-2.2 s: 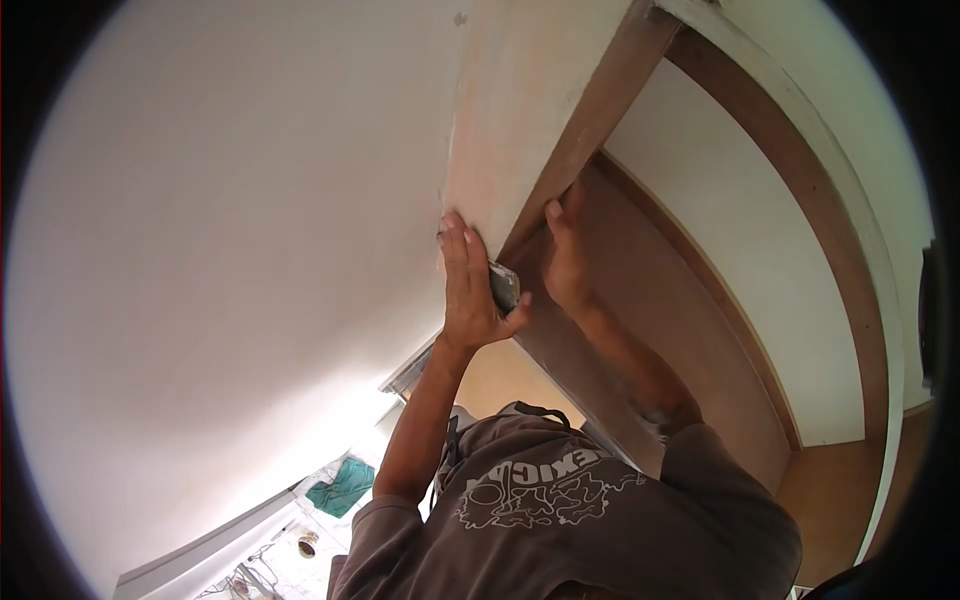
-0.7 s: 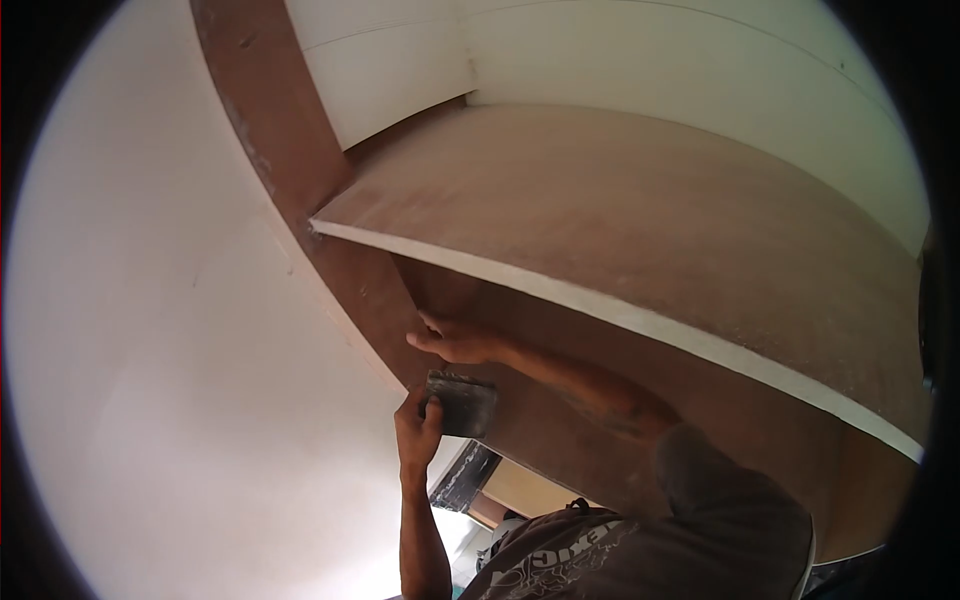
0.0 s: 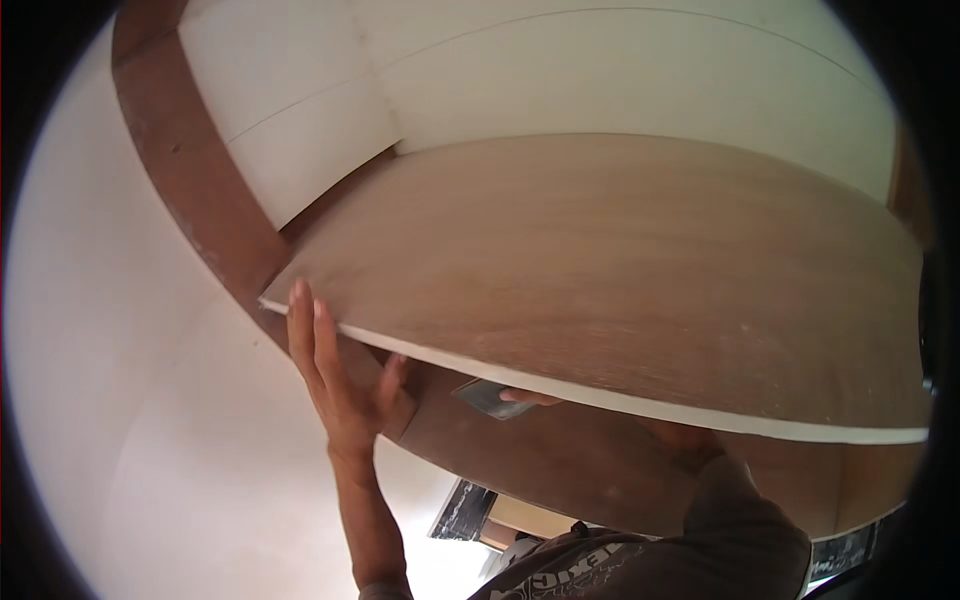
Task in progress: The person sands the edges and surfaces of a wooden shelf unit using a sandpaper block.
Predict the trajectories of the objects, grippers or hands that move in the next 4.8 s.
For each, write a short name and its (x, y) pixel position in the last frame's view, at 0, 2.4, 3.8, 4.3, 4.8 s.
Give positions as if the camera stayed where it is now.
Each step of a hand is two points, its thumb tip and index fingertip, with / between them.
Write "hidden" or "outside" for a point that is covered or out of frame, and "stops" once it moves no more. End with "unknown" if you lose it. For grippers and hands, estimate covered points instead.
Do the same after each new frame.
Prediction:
dark folded sandpaper: (494, 397) (871, 525) outside outside (779, 565)
left hand: (379, 340)/(318, 298) (697, 516)/(728, 508) (708, 558)/(712, 545) (710, 556)/(715, 553) (725, 544)/(764, 534)

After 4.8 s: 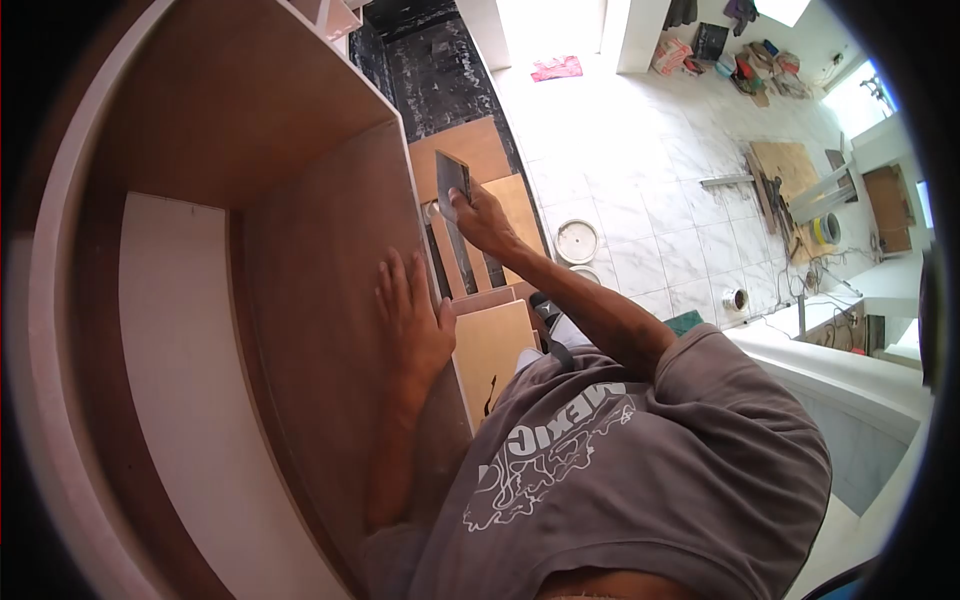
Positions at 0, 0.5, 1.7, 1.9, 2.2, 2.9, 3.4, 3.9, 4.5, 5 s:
dark folded sandpaper: (451, 183) (556, 248) (639, 266) (575, 164) outside outside outside outside outside outside
left hand: (444, 301)/(413, 255) (426, 242)/(415, 183) (397, 95)/(387, 101) (404, 103)/(386, 106) (408, 109)/(389, 114) (414, 59)/(403, 69) (379, 33)/(378, 43) (354, 9)/(346, 19) outside/(347, 5) outside
right hand: (455, 190)/(454, 185) (564, 255)/(564, 250) (637, 262)/(639, 266) (575, 160)/(577, 166) outside outside outside outside outside outside

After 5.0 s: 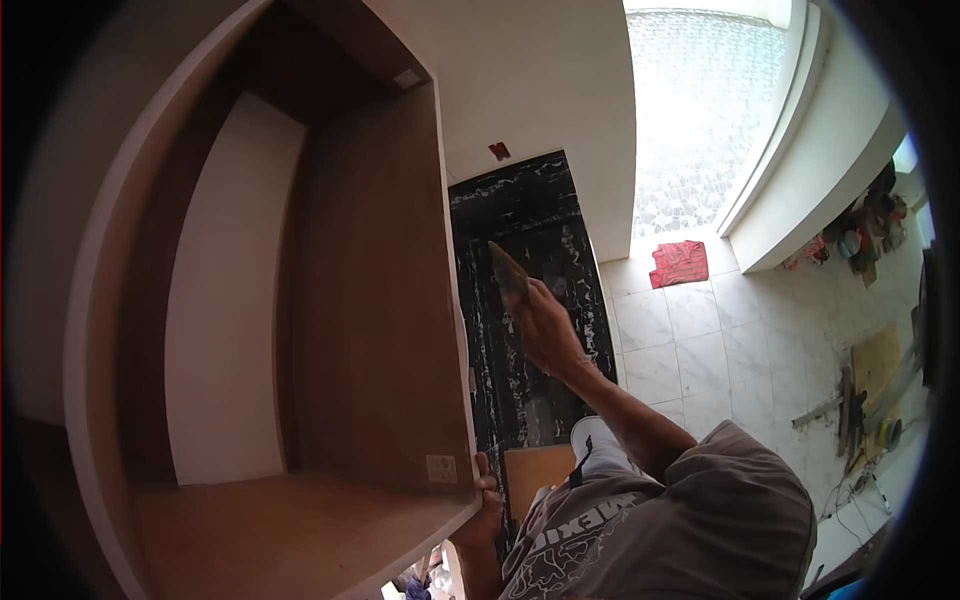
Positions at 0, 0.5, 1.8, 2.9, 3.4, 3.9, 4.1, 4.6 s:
dark folded sandpaper: (509, 277) (450, 290) (565, 278) (415, 213) (412, 220) (415, 217) (432, 212) (413, 127)
left hand: (431, 487)/(458, 453) (441, 473)/(471, 442) (449, 441)/(479, 417) (525, 307)/(528, 305) (388, 258)/(385, 262) (394, 219)/(366, 223) (412, 231)/(391, 232) (383, 169)/(378, 174)
right hand: (511, 302)/(511, 285) (441, 325)/(465, 275) (584, 279)/(565, 275) (426, 205)/(437, 221) (433, 212)/(437, 222) (435, 208)/(444, 227) (447, 185)/(460, 204) (433, 86)/(392, 97)

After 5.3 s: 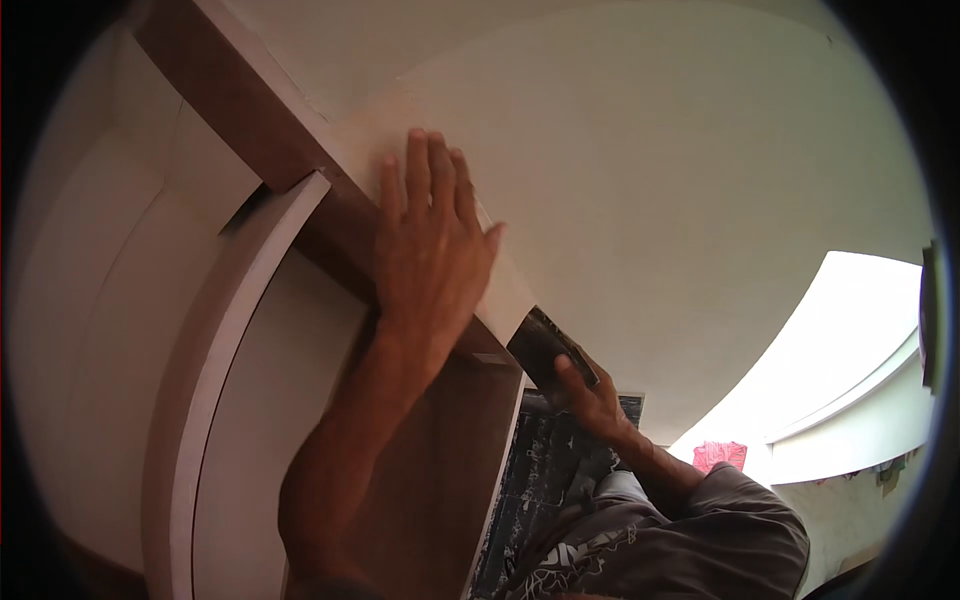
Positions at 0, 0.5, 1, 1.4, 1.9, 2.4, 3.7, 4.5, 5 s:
dark folded sandpaper: (546, 352) (563, 313) (462, 269) (392, 174) (393, 199) (371, 139) (404, 167) (387, 144) (389, 207)
left hand: (487, 222)/(453, 155) (491, 295)/(478, 245) (325, 264)/(339, 240) (333, 254)/(351, 232) (333, 256)/(347, 230) (334, 254)/(350, 230) (335, 256)/(349, 233) (334, 256)/(349, 229) (341, 264)/(356, 241)
right hand: (562, 360)/(551, 337) (565, 322)/(564, 282) (451, 309)/(438, 247) (381, 233)/(378, 140) (408, 243)/(383, 178) (394, 200)/(368, 132) (421, 236)/(403, 169) (400, 214)/(386, 143) (384, 251)/(379, 172)

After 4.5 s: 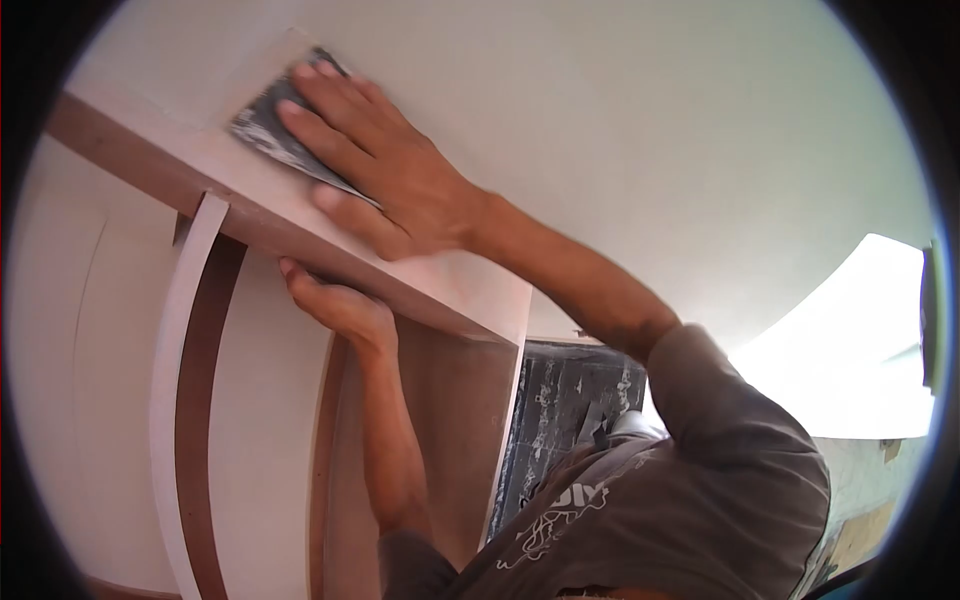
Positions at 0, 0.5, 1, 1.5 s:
dark folded sandpaper: (305, 123) (318, 216) (292, 131) (363, 223)
right hand: (340, 214)/(302, 121) (324, 276)/(293, 170) (314, 227)/(278, 133) (372, 262)/(310, 203)

